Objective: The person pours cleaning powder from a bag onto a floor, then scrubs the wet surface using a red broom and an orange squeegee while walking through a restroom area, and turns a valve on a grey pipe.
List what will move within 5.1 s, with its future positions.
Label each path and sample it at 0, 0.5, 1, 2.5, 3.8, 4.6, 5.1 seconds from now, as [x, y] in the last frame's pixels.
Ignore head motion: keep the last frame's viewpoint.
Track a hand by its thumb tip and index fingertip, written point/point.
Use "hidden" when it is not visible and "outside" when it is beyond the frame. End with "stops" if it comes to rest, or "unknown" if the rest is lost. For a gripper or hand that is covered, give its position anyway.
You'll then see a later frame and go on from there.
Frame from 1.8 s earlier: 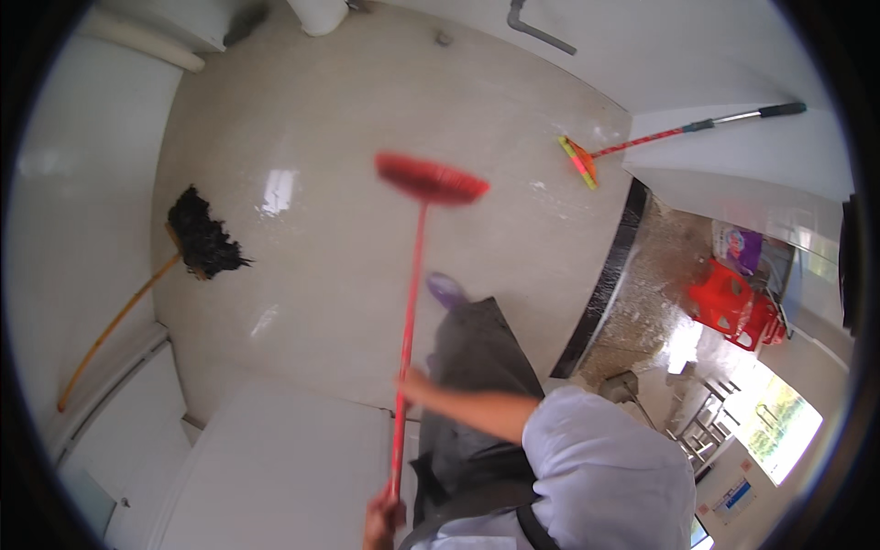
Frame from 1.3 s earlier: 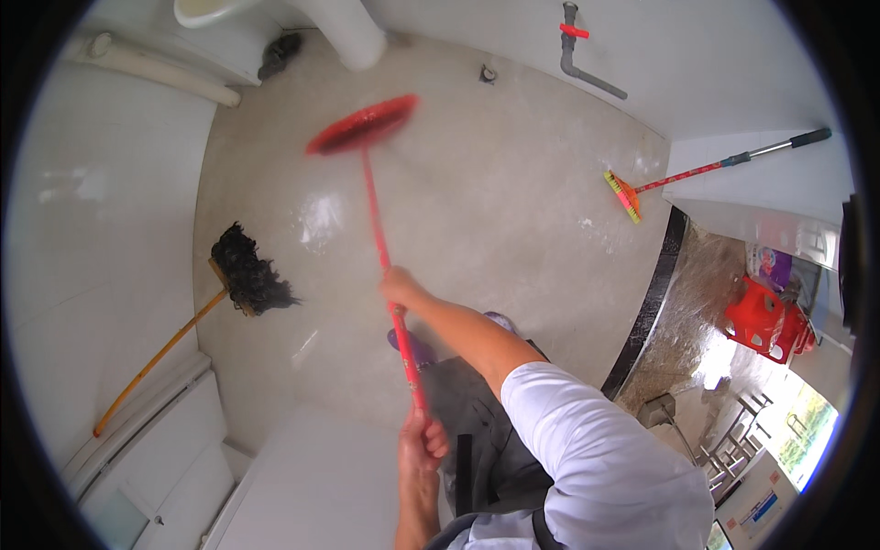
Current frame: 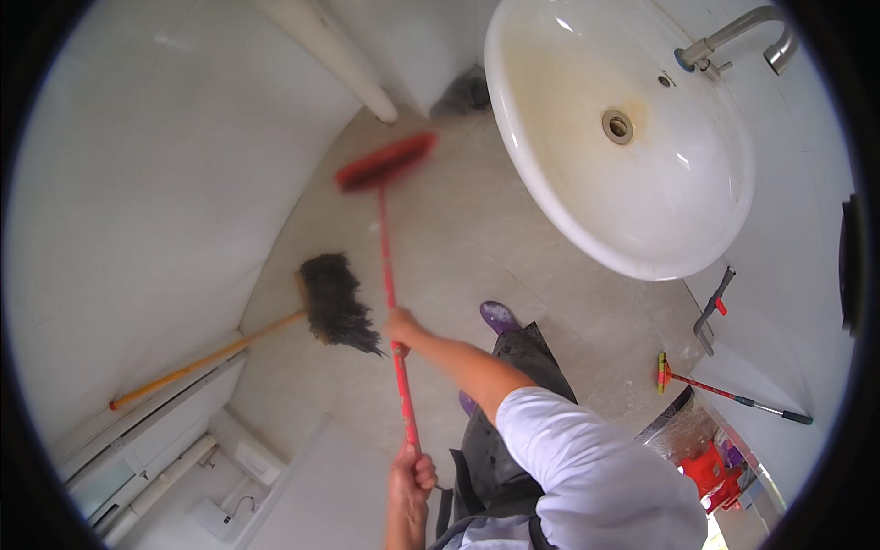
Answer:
red broom: [386, 254] [445, 223] [480, 346] [615, 314] [603, 417] [589, 460] [581, 455]
left hand: [410, 442]/[415, 436] [420, 422]/[425, 408] [360, 497]/[365, 486] [504, 439]/[511, 431] [539, 473]/[530, 467] [588, 482]/[580, 478] [617, 496]/[609, 490]
right hand: [388, 324]/[391, 328] [434, 291]/[435, 298] [411, 404]/[411, 407] [556, 321]/[550, 323] [540, 386]/[533, 387] [568, 410]/[567, 408] [573, 393]/[570, 390]

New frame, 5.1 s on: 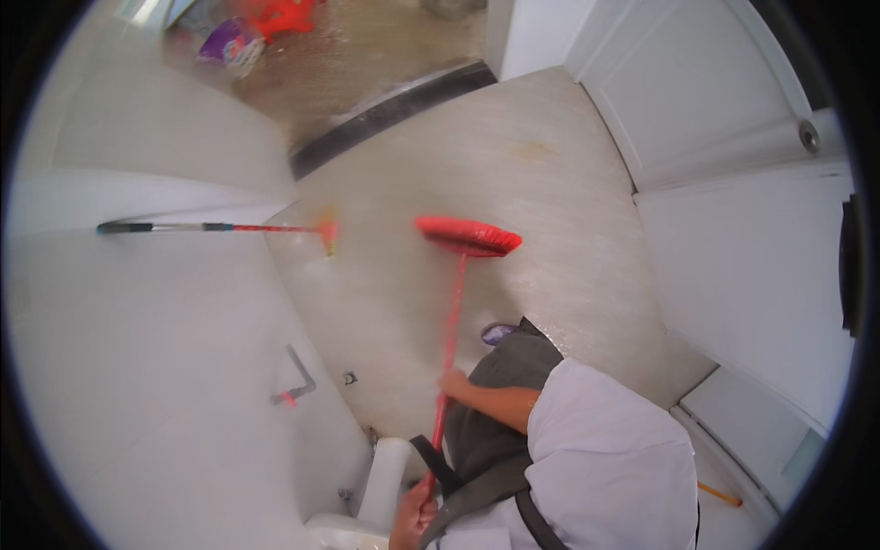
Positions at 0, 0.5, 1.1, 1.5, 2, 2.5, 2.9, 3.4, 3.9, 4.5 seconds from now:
red broom: [455, 309] [452, 185] [437, 193] [418, 192] [415, 183] [346, 233] [385, 189] [414, 202] [348, 234] [443, 124]
orange squeegee with long handle: [227, 227] [227, 227] [227, 227] [227, 227] [222, 250] [308, 367] [347, 372] [347, 373] [351, 378] [358, 380]
left hand: [428, 483]/[435, 480] [292, 391]/[317, 378] [153, 247]/[153, 255] [157, 221]/[158, 238] [157, 237]/[160, 244] [228, 367]/[230, 368] [272, 387]/[273, 389] [273, 387]/[273, 387] [280, 400]/[280, 399] [286, 403]/[288, 401]
right hand: [444, 382]/[445, 383] [412, 218]/[416, 227] [463, 231]/[463, 228] [449, 173]/[443, 165] [436, 123]/[426, 118] [328, 182]/[320, 183] [364, 146]/[358, 144] [412, 160]/[406, 155] [344, 194]/[342, 193] [434, 125]/[441, 122]

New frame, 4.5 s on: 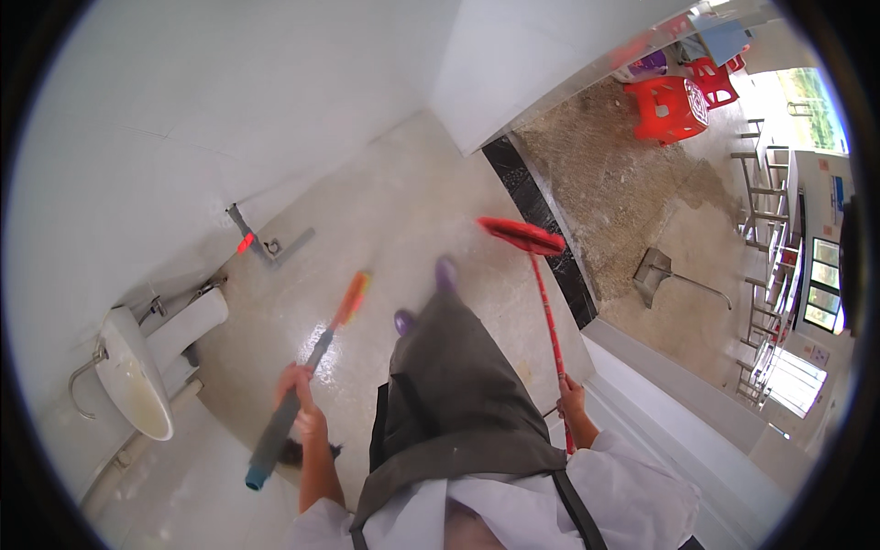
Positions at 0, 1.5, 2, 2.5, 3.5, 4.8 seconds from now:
red broom: [546, 305] [602, 210] stops
orange squeegee with long handle: [318, 352] [405, 305] [418, 270] [411, 283] [376, 312] [387, 273]
left hand: [299, 374]/[303, 376] [392, 436]/[384, 417] [406, 400]/[399, 383] [400, 423]/[393, 408] [331, 430]/[328, 412] [326, 405]/[324, 387]
right hand: [563, 377]/[563, 372] [562, 233]/[552, 232] [409, 276]/[412, 277] [405, 291]/[407, 292] [371, 322]/[377, 322] [386, 280]/[388, 285]

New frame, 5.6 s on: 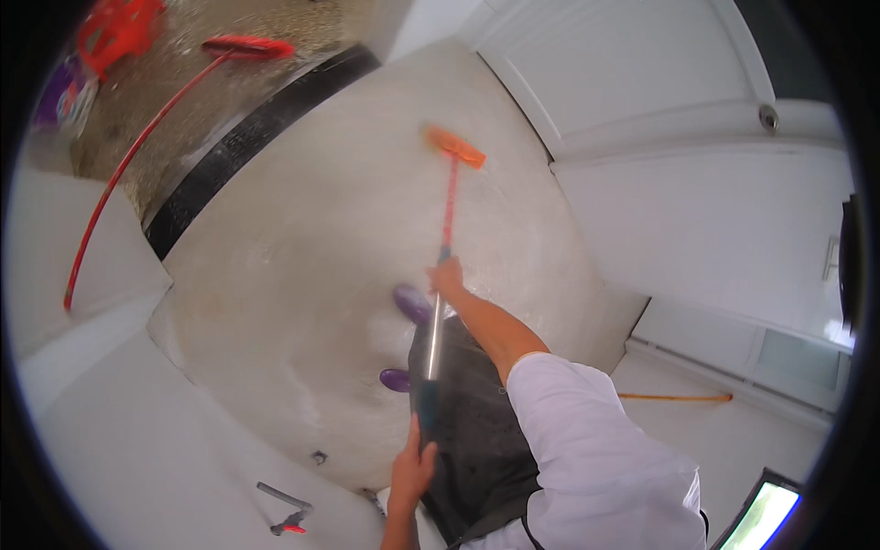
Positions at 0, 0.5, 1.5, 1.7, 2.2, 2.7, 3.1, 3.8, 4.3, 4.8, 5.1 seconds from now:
orange squeegee with long handle: [444, 258] [445, 212] [397, 149] [361, 171] [363, 176] [369, 169] [395, 156] [336, 226] [342, 230] [337, 211] [384, 171]
left hand: [432, 449]/[410, 421] [410, 420]/[394, 398] [246, 280]/[243, 265] [201, 303]/[202, 275] [217, 301]/[216, 268] [212, 285]/[210, 258] [231, 251]/[237, 236] [196, 372]/[193, 327] [185, 367]/[188, 325] [192, 338]/[194, 298] [234, 299]/[235, 282]
right hand: [424, 269]/[433, 272] [425, 224]/[428, 231] [374, 159]/[376, 167] [342, 179]/[347, 187] [345, 178]/[352, 187] [359, 168]/[362, 175] [376, 161]/[378, 167] [315, 223]/[319, 233] [324, 229]/[327, 237] [323, 210]/[325, 219] [370, 171]/[371, 180]

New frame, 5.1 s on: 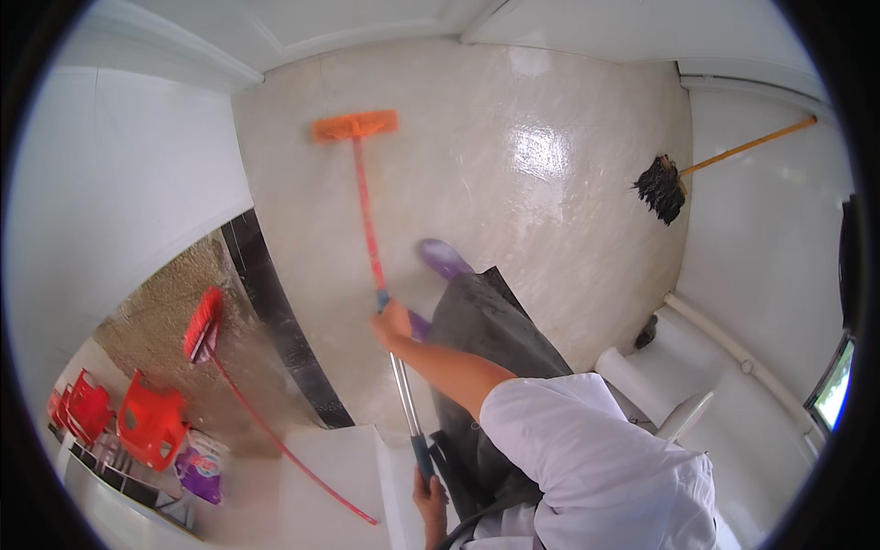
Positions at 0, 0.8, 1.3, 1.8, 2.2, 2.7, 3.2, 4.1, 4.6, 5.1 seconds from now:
orange squeegee with long handle: [384, 301] [437, 372] [442, 375] [434, 365] [415, 259] [342, 272] [551, 262] [583, 259] [432, 347] [475, 427]
left hand: [436, 484]/[424, 471] [480, 505]/[476, 510] [481, 505]/[477, 511] [479, 501]/[474, 506] [442, 435]/[433, 446] [440, 451]/[438, 463] [461, 432]/[439, 424] [488, 426]/[482, 381] [249, 414]/[269, 369] [436, 455]/[438, 430]
right hand: [379, 319]/[387, 317] [420, 398]/[427, 392] [425, 396]/[432, 390] [421, 382]/[428, 377] [405, 275]/[409, 273] [342, 288]/[348, 287] [527, 266]/[525, 273] [546, 242]/[540, 250] [391, 312]/[381, 318] [447, 390]/[445, 393]

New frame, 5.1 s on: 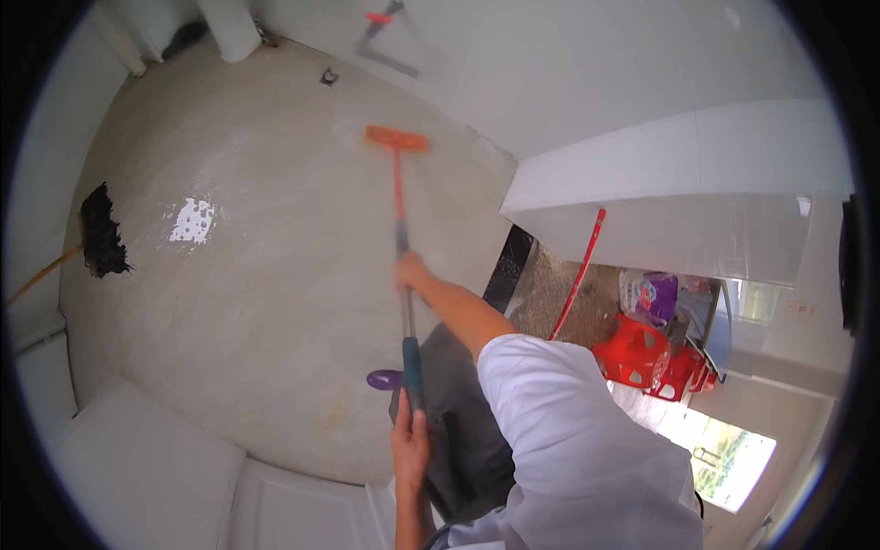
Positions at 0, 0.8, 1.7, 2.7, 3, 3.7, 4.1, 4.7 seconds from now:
orange squeegee with long handle: [401, 241] [457, 324] [391, 227] [333, 122] [377, 128] [245, 40] [185, 72] [164, 161]
left hand: [423, 424]/[408, 405] [466, 465]/[449, 453] [483, 395]/[466, 387] [434, 479]/[431, 473] [363, 447]/[361, 437] [236, 332]/[246, 331] [219, 275]/[230, 279] [398, 356]/[405, 346]
right hand: [394, 276]/[398, 278] [431, 358]/[434, 358] [353, 268]/[365, 274] [401, 174]/[389, 159] [482, 175]/[466, 155] [334, 35]/[324, 31] [258, 51]/[251, 50] [244, 91]/[225, 97]

